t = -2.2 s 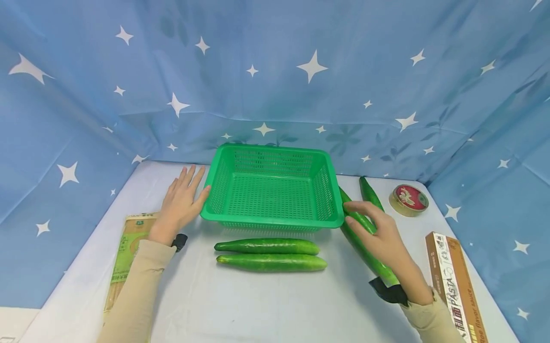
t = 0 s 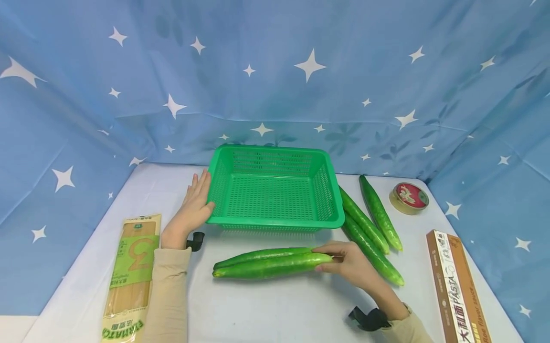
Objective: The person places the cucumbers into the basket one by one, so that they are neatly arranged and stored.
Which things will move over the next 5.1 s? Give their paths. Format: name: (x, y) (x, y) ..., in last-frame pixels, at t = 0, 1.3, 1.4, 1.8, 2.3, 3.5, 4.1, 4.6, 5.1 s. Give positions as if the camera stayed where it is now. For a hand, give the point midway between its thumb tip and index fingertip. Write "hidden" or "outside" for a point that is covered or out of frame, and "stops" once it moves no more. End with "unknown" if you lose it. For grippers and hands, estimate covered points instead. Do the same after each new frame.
slender light green cucumber: (272, 266) (280, 153) (278, 153) (272, 166) (270, 175) stops
right hand: (318, 261) (325, 152) (320, 152) (307, 161) (303, 170) (323, 153) (313, 238) (309, 254) (308, 258)

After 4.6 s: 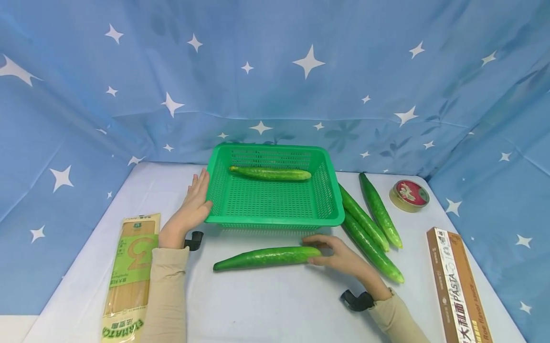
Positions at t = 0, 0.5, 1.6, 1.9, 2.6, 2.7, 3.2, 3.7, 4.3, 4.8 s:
tapered dark green cucumber: (267, 256) (267, 256) (274, 254) (277, 242) (275, 159) (274, 156) (268, 171) (268, 179) (268, 183) (269, 189)
right hand: (308, 252) (307, 256) (317, 251) (325, 237) (321, 160) (316, 157) (301, 167) (302, 177) (304, 181) (309, 171)

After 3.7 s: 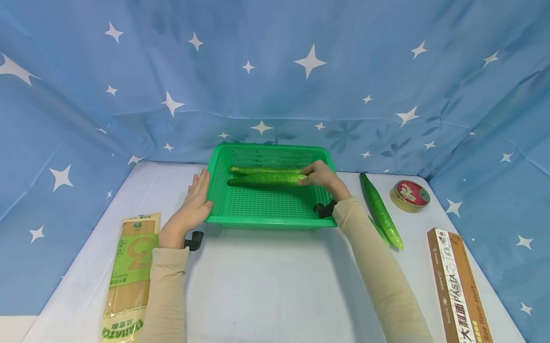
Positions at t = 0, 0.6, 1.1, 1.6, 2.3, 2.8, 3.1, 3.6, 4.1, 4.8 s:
thick dark green cucumber: (371, 248) (371, 248) (371, 248) (371, 248) (371, 248) (371, 248) (370, 246) (373, 241) (385, 207) (313, 170)
right hand: (302, 177) (304, 181) (310, 171) (352, 165) (395, 226) (391, 263) (389, 266) (397, 260) (417, 232) (352, 177)

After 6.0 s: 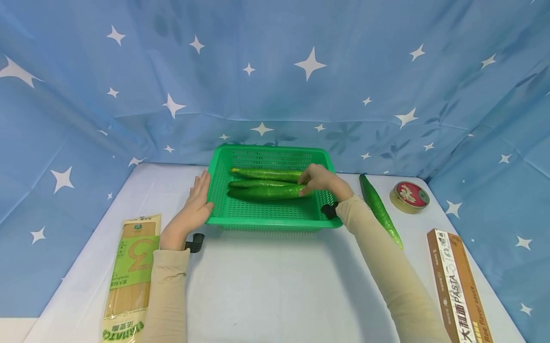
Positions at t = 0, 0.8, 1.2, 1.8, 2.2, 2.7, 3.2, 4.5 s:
glossy green cucumber: (363, 219) (363, 219) (363, 219) (363, 219) (363, 219) (360, 219) (361, 216) (375, 175)
right hand: (302, 190) (309, 183) (335, 171) (395, 201) (384, 229) (382, 241) (384, 240) (417, 195)

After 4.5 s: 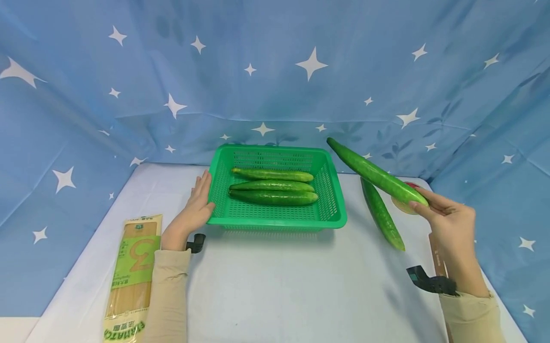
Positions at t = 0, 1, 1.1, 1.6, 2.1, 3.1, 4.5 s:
glossy green cucumber: (376, 175) (284, 185) (280, 189) (273, 202) (272, 204) (271, 208) (271, 208)
right hand: (419, 195) (328, 182) (322, 186) (309, 197) (308, 200) (311, 192) (403, 229)

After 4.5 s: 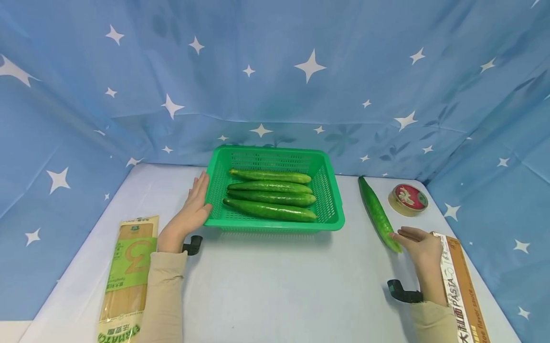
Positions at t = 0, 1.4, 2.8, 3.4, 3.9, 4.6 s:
green cucumber with pale tip: (379, 214) (384, 208) (298, 170) (276, 208) (272, 216) (270, 218)
right hand: (400, 231) (408, 232) (339, 188) (314, 211) (310, 217) (310, 215)

